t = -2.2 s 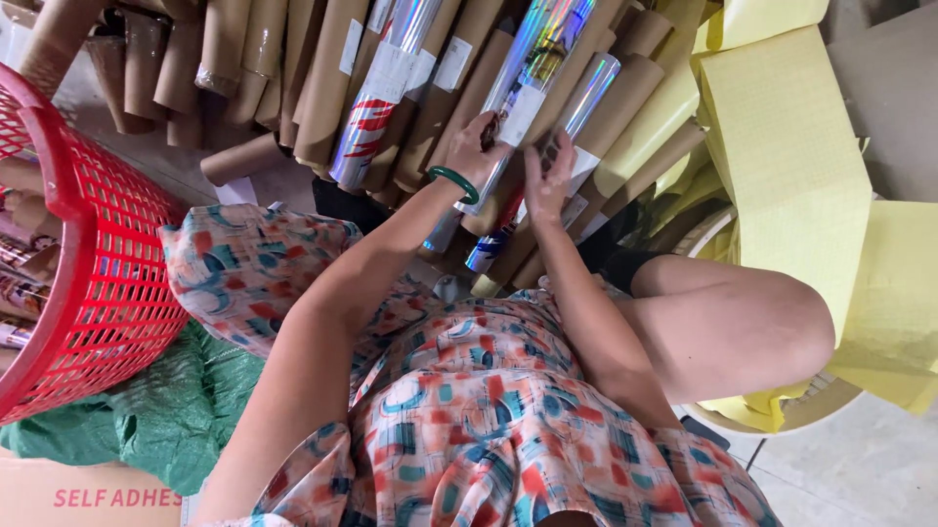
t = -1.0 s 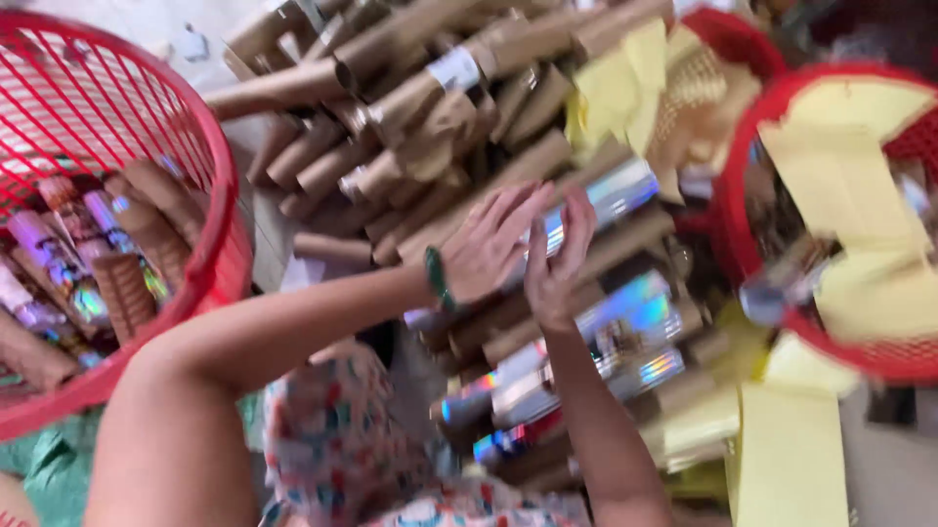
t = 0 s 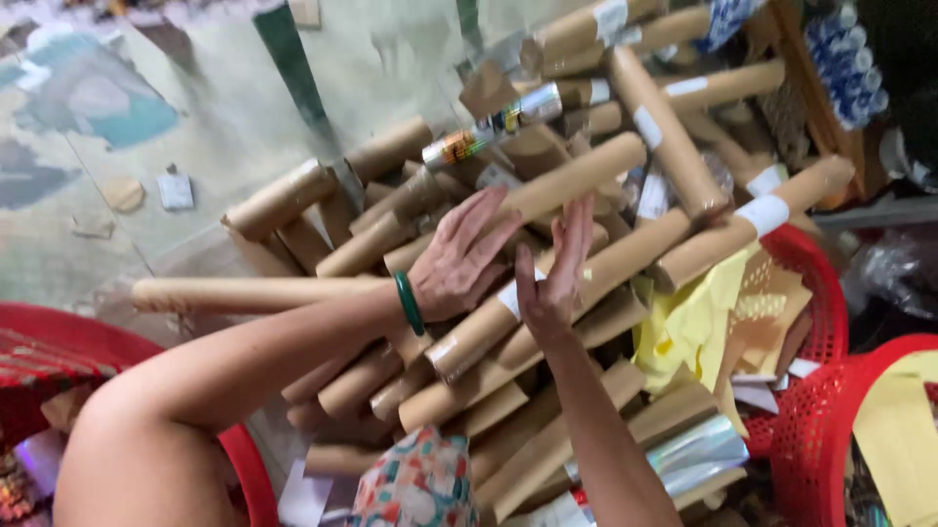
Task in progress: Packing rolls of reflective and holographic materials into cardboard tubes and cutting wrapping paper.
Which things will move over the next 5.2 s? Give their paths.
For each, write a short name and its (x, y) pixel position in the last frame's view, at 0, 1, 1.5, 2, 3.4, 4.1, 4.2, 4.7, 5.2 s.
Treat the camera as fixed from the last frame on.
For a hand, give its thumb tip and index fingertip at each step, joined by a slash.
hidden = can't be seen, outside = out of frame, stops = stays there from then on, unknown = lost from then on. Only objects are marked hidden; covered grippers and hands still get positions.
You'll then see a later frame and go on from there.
short holographic roll with cartoon print: (492, 124) (492, 124) (492, 124) (492, 124) (492, 124) (492, 124) (492, 124) (492, 124) (501, 155)
taped cardboard tube with white label: (513, 300) (513, 300) (513, 300) (513, 300) (549, 338) (631, 318) (639, 284) (611, 198) (619, 248)
left hand: (504, 263)/(510, 211) (494, 200)/(495, 144) (471, 241)/(481, 197) (442, 278)/(462, 237) (516, 387)/(512, 328) (524, 305)/(527, 248) (526, 308)/(530, 251) (524, 303)/(532, 260) (515, 262)/(521, 215)
right hand: (523, 243)/(579, 199) (499, 199)/(538, 152) (499, 237)/(539, 197) (467, 314)/(489, 281) (533, 361)/(570, 333) (584, 314)/(651, 293) (597, 289)/(659, 273) (585, 199)/(621, 196) (602, 257)/(645, 249)

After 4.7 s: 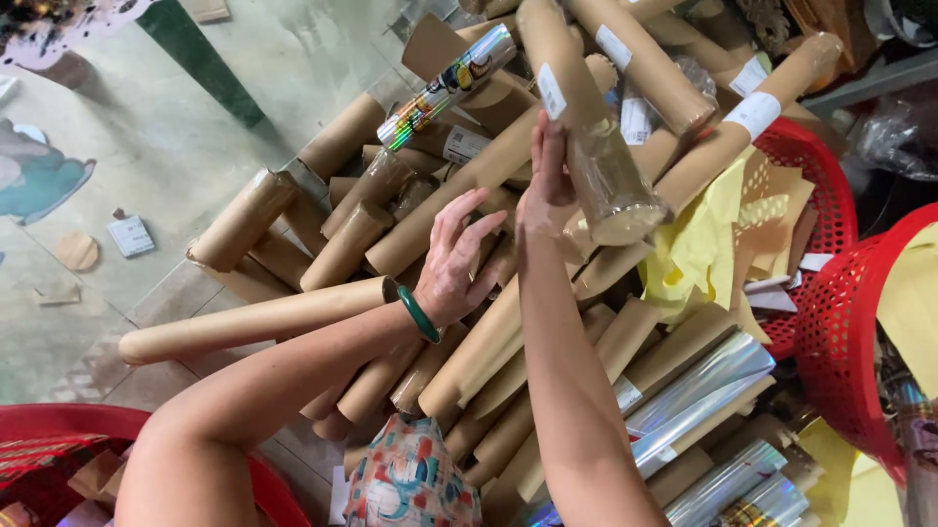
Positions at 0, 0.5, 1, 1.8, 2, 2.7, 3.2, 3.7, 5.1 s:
short holographic roll with cartoon print: (447, 86) (448, 95) (417, 147) (455, 183) (502, 231) (617, 405) outside outside outside
taped cardboard tube with white label: (586, 124) (598, 185) (551, 278) (421, 254) stops
long plain cardboard tube: (256, 321) (256, 321) (256, 321) (256, 321) (256, 321) (256, 321) (256, 321) (256, 321) (204, 299)
left hand: (500, 261)/(502, 215) (486, 216)/(483, 164) (466, 193)/(454, 136) (487, 227)/(513, 197) (561, 317)/(584, 308) outside outside outside (335, 344)/(330, 321)
right hand: (556, 131)/(597, 120) (580, 200)/(628, 183) (514, 311)/(585, 266) (543, 292)/(561, 265) (502, 316)/(566, 274) outside/(759, 480) outside outside (312, 295)/(317, 255)

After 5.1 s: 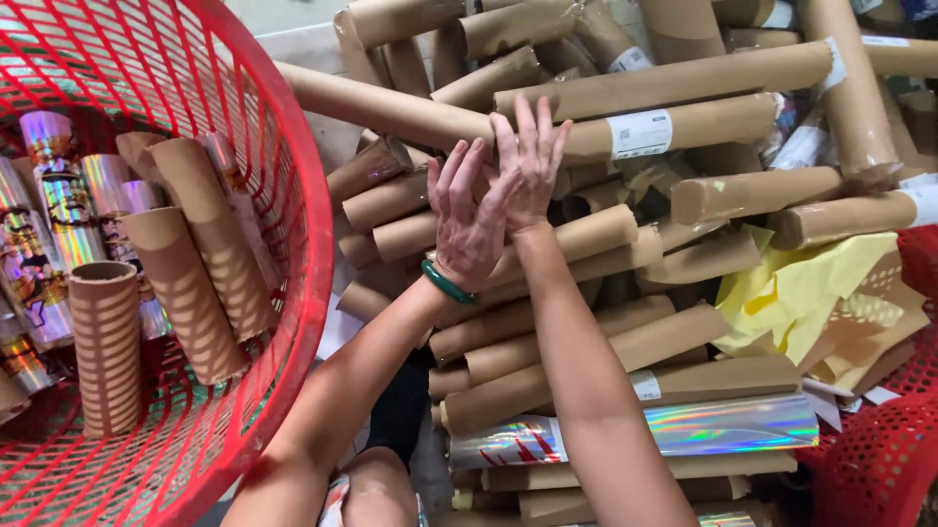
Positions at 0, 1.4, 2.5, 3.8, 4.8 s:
long plain cardboard tube: (388, 111) outside hidden hidden outside
long plain cardboard tube: (660, 85) (660, 85) (660, 85) (835, 68) outside
left hand: (499, 194)/(513, 167) outside (549, 117)/(548, 66) (611, 213)/(643, 171) outside
right hand: (478, 147)/(499, 111) outside (560, 125)/(589, 74) (700, 157)/(815, 127) outside

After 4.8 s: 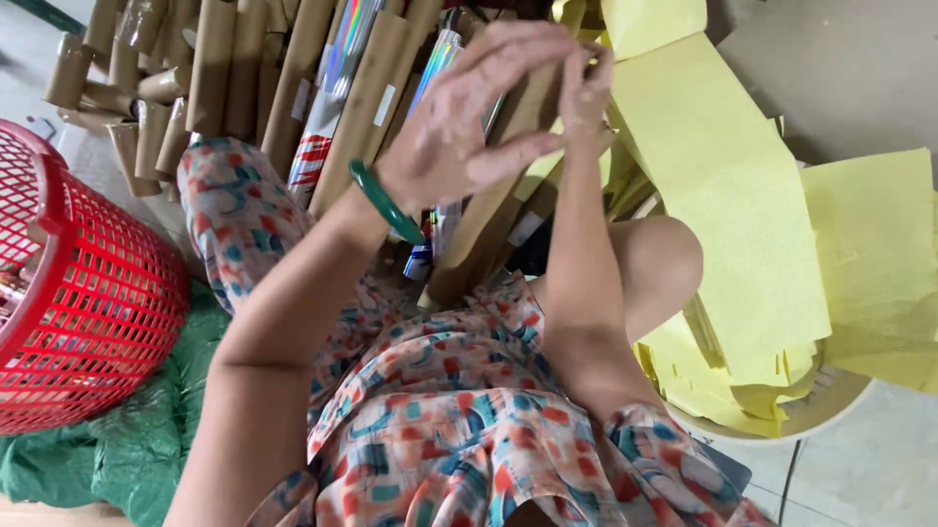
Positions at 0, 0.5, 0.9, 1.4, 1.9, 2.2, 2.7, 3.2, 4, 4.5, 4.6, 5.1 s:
long holographic roll with cartoon print: (437, 73) (437, 73) (437, 73) (437, 73) (437, 73) (437, 73) (429, 112) (419, 103) (487, 133) (517, 137) stops
short holographic roll with cartoon print: (447, 234) (447, 234) (447, 234) (450, 221) (470, 184) (505, 180) (515, 179) (476, 161) (423, 177) stops
long plain cardboard tube: (359, 114) (359, 114) (359, 114) (359, 114) (359, 114) (359, 114) (359, 114) (359, 114) (359, 114) (359, 114) (344, 99) (360, 82)
long plain cardboard tube: (498, 183) (474, 125) (474, 140) (455, 123) (436, 118) (458, 134) (465, 150) stops
left hand: (555, 142)/(555, 48) (462, 177)/(446, 142) (469, 187)/(445, 133) (461, 182)/(437, 139) (453, 188)/(431, 157) (482, 199)/(466, 167) (439, 178)/(415, 127) (425, 166)/(398, 124) (429, 160)/(411, 129) (370, 153)/(357, 108) (374, 157)/(358, 108) (399, 136)/(374, 87)
right hand: (576, 40)/(589, 39) (525, 103)/(535, 87) (483, 211)/(508, 189) (461, 205)/(490, 198) (485, 182)/(506, 170) (520, 175)/(545, 169) (531, 172)/(557, 164) (507, 151)/(518, 144) (488, 154)/(492, 142) (518, 153)/(519, 146) (520, 155)/(524, 148) (526, 157)/(527, 153)

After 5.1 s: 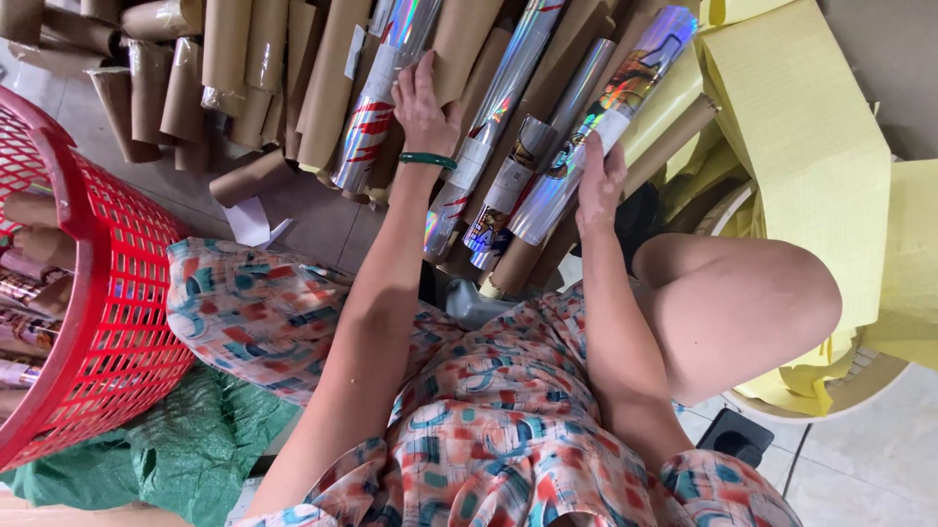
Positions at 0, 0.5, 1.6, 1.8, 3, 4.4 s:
long holographic roll with cartoon print: (604, 124) (584, 122) (647, 135) (650, 136) (598, 127) (480, 105)
long plain cardboard tube: (447, 73) (505, 73) (523, 97) (533, 98) (537, 119) (537, 119)
long plain cardboard tube: (535, 242) (535, 242) (535, 242) (535, 242) (535, 242) (565, 165)
holographic roll with red stripes: (381, 85) (381, 85) (381, 85) (381, 85) (434, 81) (490, 124)
left hand: (452, 105)/(428, 50) (464, 119)/(444, 65) (485, 126)/(470, 78) (499, 129)/(486, 78) (429, 115)/(408, 72) (488, 91)/(474, 62)
right hand: (598, 137)/(596, 129) (559, 132)/(562, 123) (628, 140)/(649, 127) (630, 145)/(652, 134) (605, 137)/(626, 115) (565, 147)/(619, 115)

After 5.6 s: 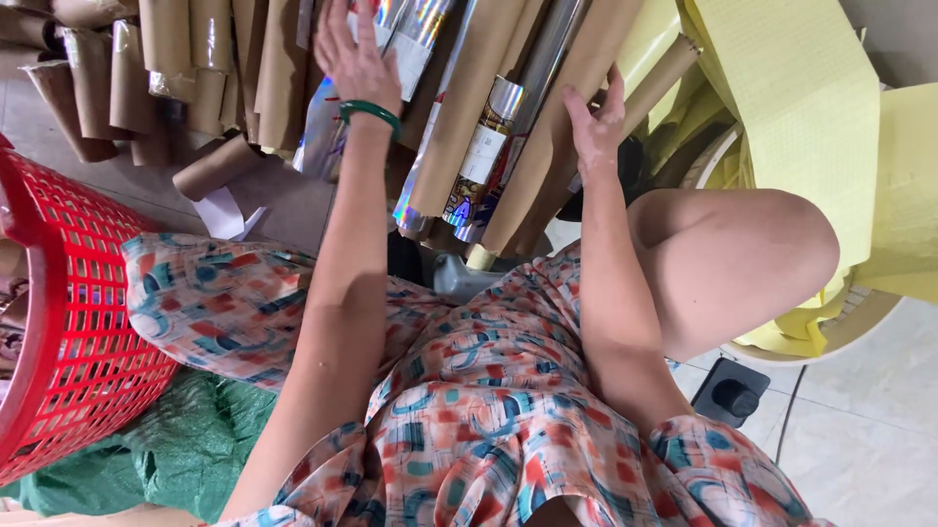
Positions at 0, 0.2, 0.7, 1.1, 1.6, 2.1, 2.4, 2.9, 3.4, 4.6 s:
short holographic roll with cartoon print: (484, 152) (484, 152) (484, 152) (487, 142) (412, 44) (347, 71) (355, 90) stops
long plain cardboard tube: (466, 95) (466, 95) (460, 65) (442, 70) stops
long plain cardboard tube: (564, 117) (583, 121) (578, 123) (578, 128) (566, 138) (528, 137) (528, 137) (539, 137) (540, 142) (537, 154)
holographic roll with red stripes: (340, 81) (330, 137) stops
holographic roll with red stripes: (432, 124) (432, 124) (432, 124) (432, 124) (432, 124) (432, 124) (432, 124) (432, 124) (479, 115) (492, 144)
left hand: (395, 53)/outside (453, 59)/(438, 36) (469, 70)/(445, 15) (488, 73)/(464, 26) (438, 65)/(395, 3) (425, 54)/(418, 14) (453, 113)/(436, 77) (448, 109)/(428, 93) (495, 69)/(478, 32) (503, 95)/(496, 68)
right hand: (569, 90)/(612, 61) (590, 98)/(632, 69) (577, 105)/(624, 72) (574, 100)/(623, 68) (559, 107)/(603, 71) (522, 113)/(560, 71) (520, 110)/(564, 74) (531, 109)/(578, 72) (543, 99)/(579, 66) (547, 92)/(578, 56)

